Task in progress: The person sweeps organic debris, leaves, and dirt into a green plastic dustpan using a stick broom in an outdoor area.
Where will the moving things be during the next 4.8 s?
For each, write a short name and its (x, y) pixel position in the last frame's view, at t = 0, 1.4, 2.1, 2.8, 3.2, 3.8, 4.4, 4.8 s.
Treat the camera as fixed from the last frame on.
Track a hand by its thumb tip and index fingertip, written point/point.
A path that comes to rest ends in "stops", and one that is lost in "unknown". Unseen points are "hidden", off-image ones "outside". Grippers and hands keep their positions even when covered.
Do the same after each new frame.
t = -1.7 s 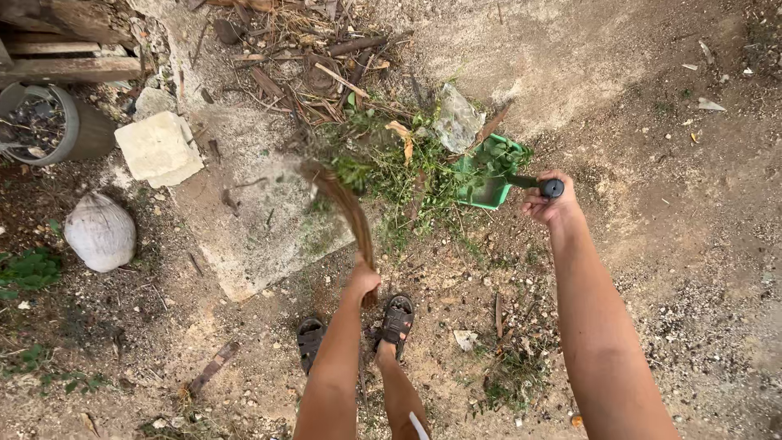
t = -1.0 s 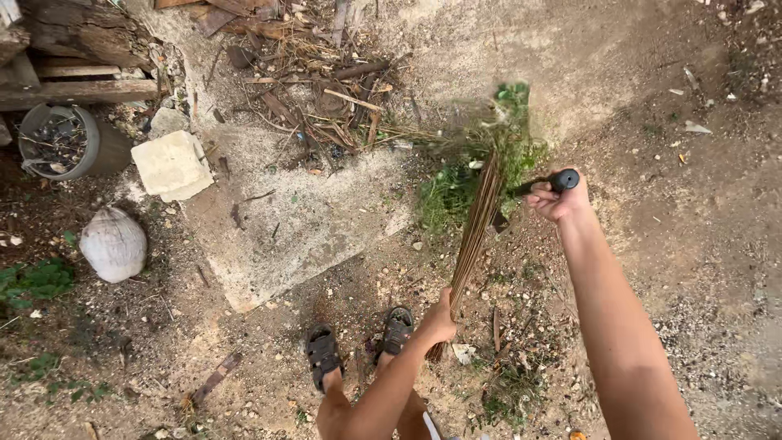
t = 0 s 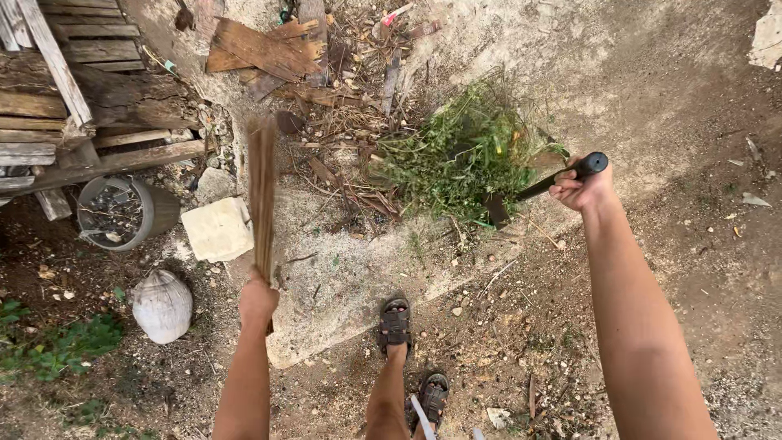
stick broom: (263, 208) (302, 237) (508, 267) (427, 375) outside outside outside outside
green long-handled dustpan: (483, 189) (512, 192) (537, 210) (468, 334) outside outside outside outside
bunch of green weeds: (462, 159) (485, 158) (525, 169) (471, 286) outside outside outside outside
left hand: (273, 287)/(253, 267) (326, 293)/(303, 272) (509, 347)/(498, 310) outside/(411, 425) outside outside outside outside
right hand: (583, 158)/(576, 165) (614, 153)/(602, 160) (538, 252)/(540, 251) (500, 381)/(510, 384) outside outside outside outside

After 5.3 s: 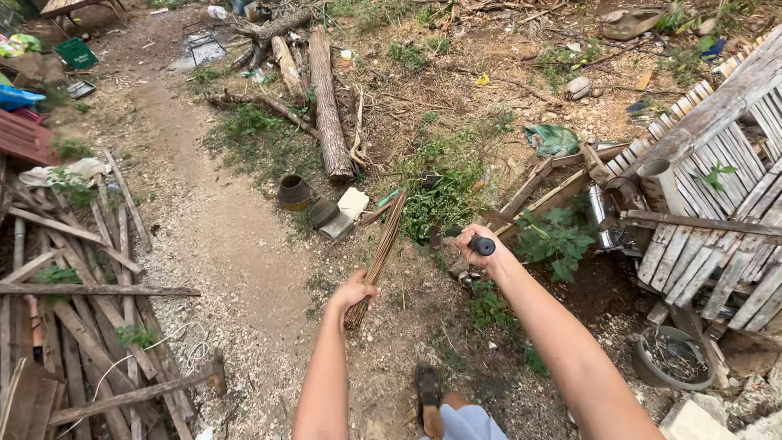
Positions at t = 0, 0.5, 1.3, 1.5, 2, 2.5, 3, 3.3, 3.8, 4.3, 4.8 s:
stick broom: (384, 244) (384, 159) (376, 79) (388, 71) (405, 31) (412, 20) (418, 12) (420, 8) outside outside outside
green long-handled dustpan: (433, 210) (423, 132) (401, 67) (415, 59) (433, 26) (437, 10) (437, 5) outside outside outside outside
bunch of green weeds: (448, 183) (436, 109) (413, 53) (423, 44) (437, 6) outside outside outside outside outside (425, 53)
left hand: (379, 294)/(372, 275) (375, 199)/(374, 189) (373, 97)/(368, 91) (382, 85)/(381, 86) (400, 47)/(398, 48) (407, 28)/(407, 32) (413, 21)/(412, 24) (417, 11)/(416, 16) outside outside outside
right hand: (462, 228)/(469, 232) (450, 145)/(451, 148) (421, 79)/(419, 82) (433, 66)/(433, 66) (453, 31)/(447, 38) (452, 15)/(452, 18) (451, 8)/(450, 9) outside/(453, 0) outside outside outside

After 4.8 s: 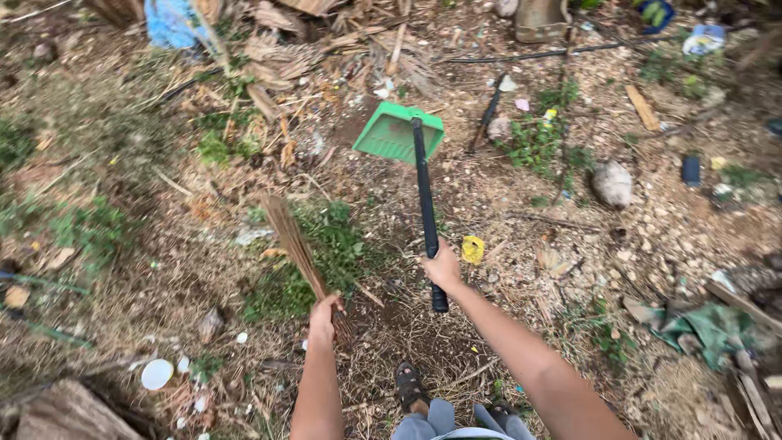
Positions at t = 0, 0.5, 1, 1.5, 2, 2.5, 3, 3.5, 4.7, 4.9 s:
stick broom: (297, 251) (388, 235) (618, 277) (746, 390) (738, 389) (727, 414) (706, 436) (511, 377) (505, 336) (483, 323)
green long-handled dustpan: (398, 134) (621, 103) outside outside outside (768, 359) (742, 375) (649, 371) (610, 291) (603, 299)
left hand: (333, 289)/(329, 290) (466, 242)/(467, 247) (664, 286)/(667, 291) outside (766, 418)/(767, 426) outside outside outside/(540, 434) (520, 383)/(494, 368) (515, 364)/(493, 353)
right hand: (424, 259)/(433, 241) (553, 264)/(572, 247) outside outside outside outside (774, 407)/(778, 413) (714, 398)/(701, 396) (645, 319)/(640, 322) (654, 315)/(649, 319)

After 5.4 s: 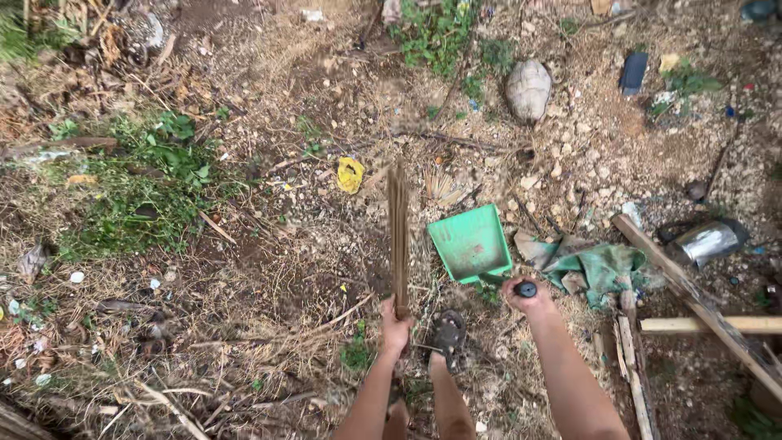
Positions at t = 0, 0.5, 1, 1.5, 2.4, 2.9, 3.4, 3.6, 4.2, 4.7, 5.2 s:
stick broom: (398, 238) (504, 219) (343, 207) (416, 221) (254, 202) (152, 188) (285, 176) (209, 197) (244, 237) (327, 206) (283, 189)
green long-handled dustpan: (470, 244) (474, 235) (478, 237) (467, 237) (408, 203) (378, 185) (371, 181) (380, 183) (376, 184) (381, 180) (385, 178)
yellow plastic wrapper: (349, 175) (349, 175) (349, 175) (349, 175) (349, 175) (349, 175) (349, 175) (223, 159) (214, 160) stops
left hand: (414, 319)/(397, 296) (495, 263)/(491, 260) (376, 258)/(361, 249) (417, 265)/(395, 259) (273, 243)/(265, 237) (208, 237)/(197, 233) (296, 213)/(289, 209) (263, 228)/(247, 225) (272, 281)/(258, 274) (326, 265)/(318, 252) (332, 244)/(316, 235)
right hand: (523, 277)/(512, 277) (522, 254)/(516, 254) (540, 240)/(525, 244) (510, 228)/(506, 233) (442, 192)/(434, 195) (416, 187)/(411, 190) (400, 189)/(399, 190) (405, 192)/(402, 193) (397, 190)/(393, 192) stops

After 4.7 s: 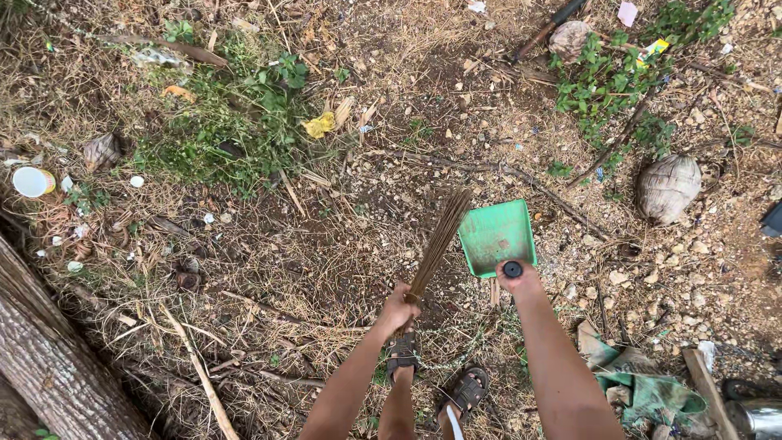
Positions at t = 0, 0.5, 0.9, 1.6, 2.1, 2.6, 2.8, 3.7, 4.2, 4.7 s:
stick broom: (437, 247) (399, 208) (371, 199) (470, 202) (469, 139) (483, 157) (430, 142) (316, 106) (348, 86) (360, 59)
green long-handled dustpan: (497, 237) (499, 234) (497, 235) (509, 231) (513, 223) (556, 182) (558, 186) (527, 222) (523, 216) (523, 216)
long crooked branch: (499, 169) (499, 169) (499, 169) (499, 169) (499, 169) (499, 169) (499, 169) (499, 169) (499, 169) (478, 165)
left hand: (414, 309)/(409, 290) (427, 289)/(414, 272) (395, 262)/(379, 250) (468, 300)/(455, 278) (496, 233)/(486, 221) (484, 202)/(457, 192) (458, 201)/(438, 186) (381, 191)/(368, 183) (424, 187)/(414, 181) (417, 161)/(408, 155)
right hand: (512, 262)/(507, 260) (510, 253)/(506, 251) (509, 251)/(504, 248) (504, 248)/(503, 249) (533, 244)/(530, 246) (602, 227)/(591, 228) (599, 229)/(597, 229) (573, 276)/(569, 266) (457, 176)/(462, 168) (452, 170)/(453, 152)

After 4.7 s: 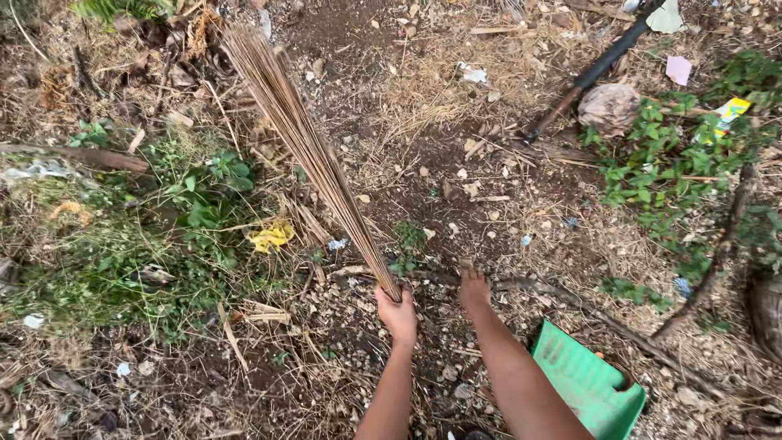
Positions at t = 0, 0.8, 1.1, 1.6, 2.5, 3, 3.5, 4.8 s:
stick broom: (315, 159) (152, 56) outside hidden outside outside outside outside
green long-handled dustpan: (586, 389) (586, 389) (586, 389) (586, 389) (586, 389) (586, 389) (586, 389) (627, 428)
long crooked branch: (501, 285) (500, 247) (410, 144) outside outside hidden outside hidden
left hand: (408, 295)/(394, 286) (348, 283)/(329, 265) (137, 182)/(99, 160) unknown
right hand: (464, 292)/(463, 265) (420, 275)/(387, 256) (344, 206)/(285, 169) outside outside unknown

